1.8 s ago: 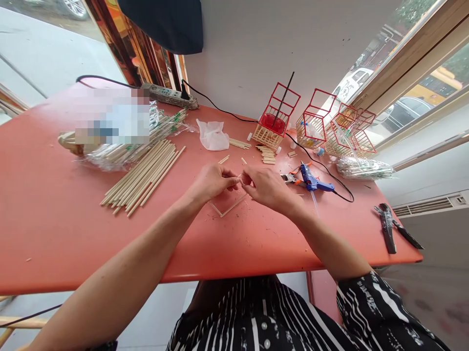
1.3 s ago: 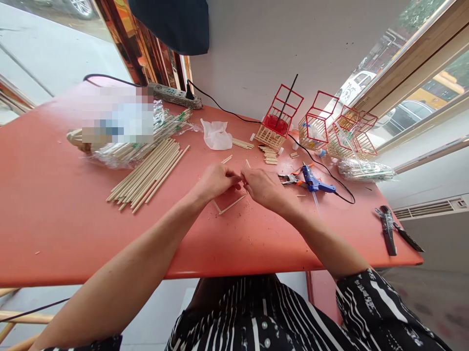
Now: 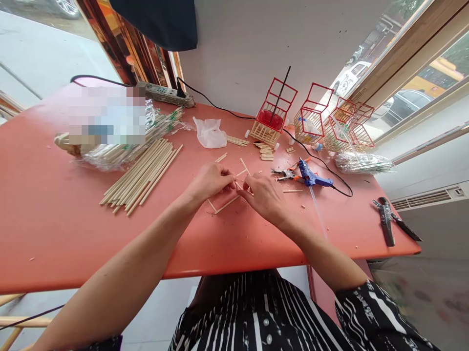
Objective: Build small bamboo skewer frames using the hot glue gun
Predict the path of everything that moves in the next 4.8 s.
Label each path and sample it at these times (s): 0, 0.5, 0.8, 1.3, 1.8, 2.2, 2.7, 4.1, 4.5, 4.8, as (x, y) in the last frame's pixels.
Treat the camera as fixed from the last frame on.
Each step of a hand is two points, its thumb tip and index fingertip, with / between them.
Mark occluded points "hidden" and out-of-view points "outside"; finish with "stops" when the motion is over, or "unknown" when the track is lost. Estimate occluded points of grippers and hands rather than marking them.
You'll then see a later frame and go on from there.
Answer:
rectangular bamboo skewer frame: (229, 190) (231, 191) (235, 190) (237, 190) (237, 191) (238, 191) (241, 198) (247, 228) stops
short cut bamboo piece: (237, 185) (240, 193) (240, 193) (240, 193) (240, 193) (240, 193) (240, 193) (260, 243) (259, 244) (256, 245)
left hand: (238, 179)/(236, 185) (241, 178)/(237, 184) (245, 178)/(242, 184) (250, 179)/(247, 182) (249, 180)/(247, 183) (250, 180)/(248, 183) (234, 182)/(237, 180) (247, 237)/(249, 242) (246, 237)/(249, 243) (243, 238)/(249, 244)
right hand: (238, 190)/(244, 191) (263, 175)/(260, 177) (257, 180)/(255, 185) (260, 184)/(256, 190) (261, 185)/(255, 191) (261, 186)/(255, 192) (266, 189)/(260, 195) (262, 208)/(258, 213) stops

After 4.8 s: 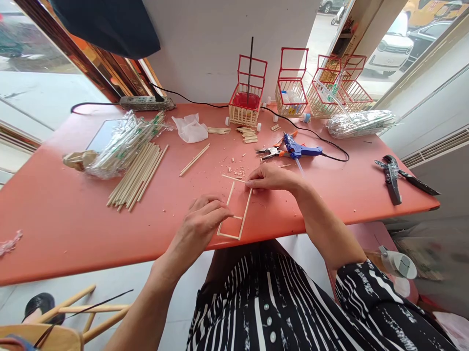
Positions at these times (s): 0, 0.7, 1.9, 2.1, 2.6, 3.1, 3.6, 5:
rectangular bamboo skewer frame: (235, 208) (235, 208) (237, 207) (238, 206) (232, 183) (235, 166) (239, 152) (230, 171)
short cut bamboo piece: (236, 217) (232, 221) (237, 223) (238, 221) (217, 162) stops
left hand: (227, 214)/(235, 219) (222, 220)/(235, 210) (231, 221)/(236, 223) (229, 216)/(234, 219) (217, 158)/(221, 158) (247, 142)/(247, 152) (247, 139)/(249, 145) (221, 126)/(228, 125)
right hand: (247, 187)/(248, 193) (247, 187)/(247, 193) (246, 185)/(247, 192) (247, 184)/(248, 191) (251, 163)/(247, 172) (259, 149)/(253, 156) (260, 146)/(254, 152) (254, 156)/(248, 164)

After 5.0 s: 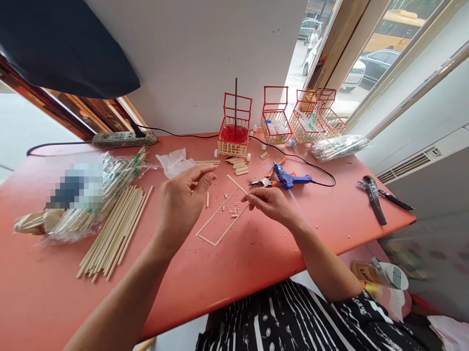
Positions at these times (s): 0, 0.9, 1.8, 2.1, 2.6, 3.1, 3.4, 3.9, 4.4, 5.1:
rectangular bamboo skewer frame: (224, 214) (239, 227) (225, 190) (226, 188) (226, 184) (226, 182) (228, 180) (228, 181) (228, 172) (259, 188)
left hand: (213, 175)/(219, 170) (218, 200)/(218, 206) (192, 179)/(195, 179) (189, 177)/(192, 178) (191, 179)/(195, 179) (197, 184)/(195, 182) (200, 186)/(198, 186) (199, 185)/(199, 186) (200, 182)/(198, 180) (236, 200)/(234, 199)
right hand: (248, 196)/(242, 203) (242, 198)/(241, 208) (236, 206)/(237, 207) (236, 206)/(238, 210) (236, 205)/(242, 209) (241, 199)/(246, 203) (244, 197)/(248, 202) (244, 197)/(249, 202) (245, 195)/(240, 197) (240, 193)/(241, 201)

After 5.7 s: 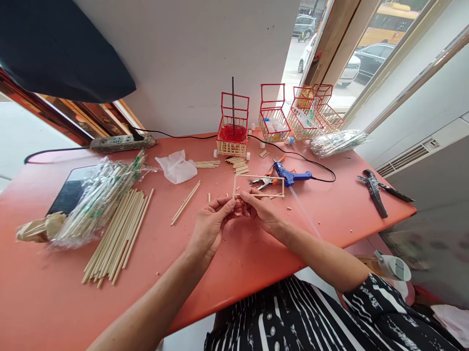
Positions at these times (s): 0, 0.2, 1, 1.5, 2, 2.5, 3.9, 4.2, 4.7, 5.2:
rectangular bamboo skewer frame: (259, 186) (257, 183) (206, 150) (226, 165) (236, 170) (238, 172) (238, 173) (236, 171) (235, 169) (239, 170)
short cut bamboo piece: (209, 197) hidden hidden hidden (240, 173) (241, 173) (239, 174) (241, 172) (237, 194) (233, 214)
left hand: (239, 200)/(237, 199) (233, 197)/(231, 196) (180, 175)/(177, 175) (205, 183)/(203, 183) (216, 187)/(213, 188) (217, 187)/(214, 188) (219, 188)/(215, 189) (215, 187)/(212, 187) stops
right hand: (241, 193)/(243, 199) (238, 196)/(237, 202) (215, 202)/(211, 206) (231, 197)/(232, 196) (239, 169)/(243, 172) (240, 168)/(243, 171) (239, 169)/(241, 172) (241, 168)/(244, 171) (233, 209)/(234, 211) (237, 200)/(239, 198)

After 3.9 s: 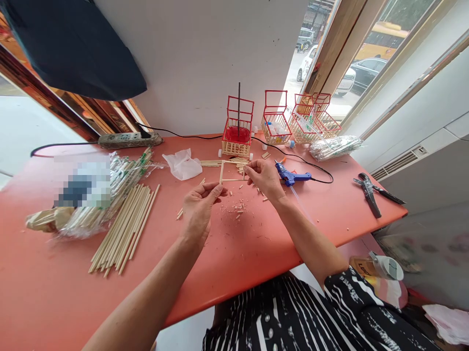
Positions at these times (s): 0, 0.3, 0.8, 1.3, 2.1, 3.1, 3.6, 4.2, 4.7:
rectangular bamboo skewer frame: (244, 171) (241, 169) (241, 167) (245, 168) (254, 175) (260, 173) (270, 166) (289, 157) (269, 166)
short cut bamboo piece: (244, 173) (247, 171) (241, 192) (236, 210) stops
left hand: (226, 185)/(222, 185) (222, 183)/(218, 184) (220, 182)/(216, 183) (222, 183)/(218, 183) (233, 187)/(231, 188) (246, 192)/(238, 162) (219, 185)/(218, 187) (158, 194)/(156, 193) (214, 177)/(214, 180)
right hand: (244, 168)/(246, 171) (246, 167)/(248, 170) (237, 207)/(237, 208) (241, 197)/(243, 196) (246, 180)/(242, 188) (255, 178)/(249, 187) (266, 173)/(254, 181) (285, 156)/(277, 162) (263, 171)/(254, 180)

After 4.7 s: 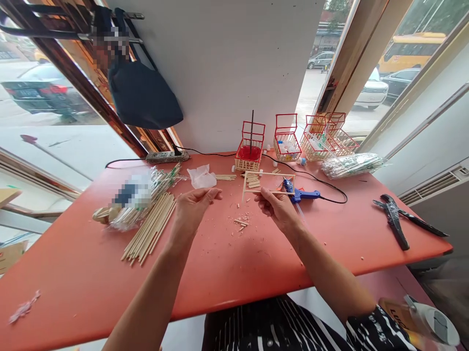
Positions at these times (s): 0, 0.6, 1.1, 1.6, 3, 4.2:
rectangular bamboo skewer frame: (269, 183) (267, 184) (264, 187) (263, 187) (263, 186) (242, 177)
left hand: (220, 190)/(221, 193) (240, 196)/(239, 197) (243, 198)/(242, 199) (244, 198)/(242, 199) (243, 198)/(241, 199) (221, 190)/(219, 190)
right hand: (262, 188)/(256, 196) (260, 189)/(255, 199) (256, 191)/(252, 201) (256, 191)/(251, 200) (256, 191)/(250, 200) (270, 181)/(264, 189)

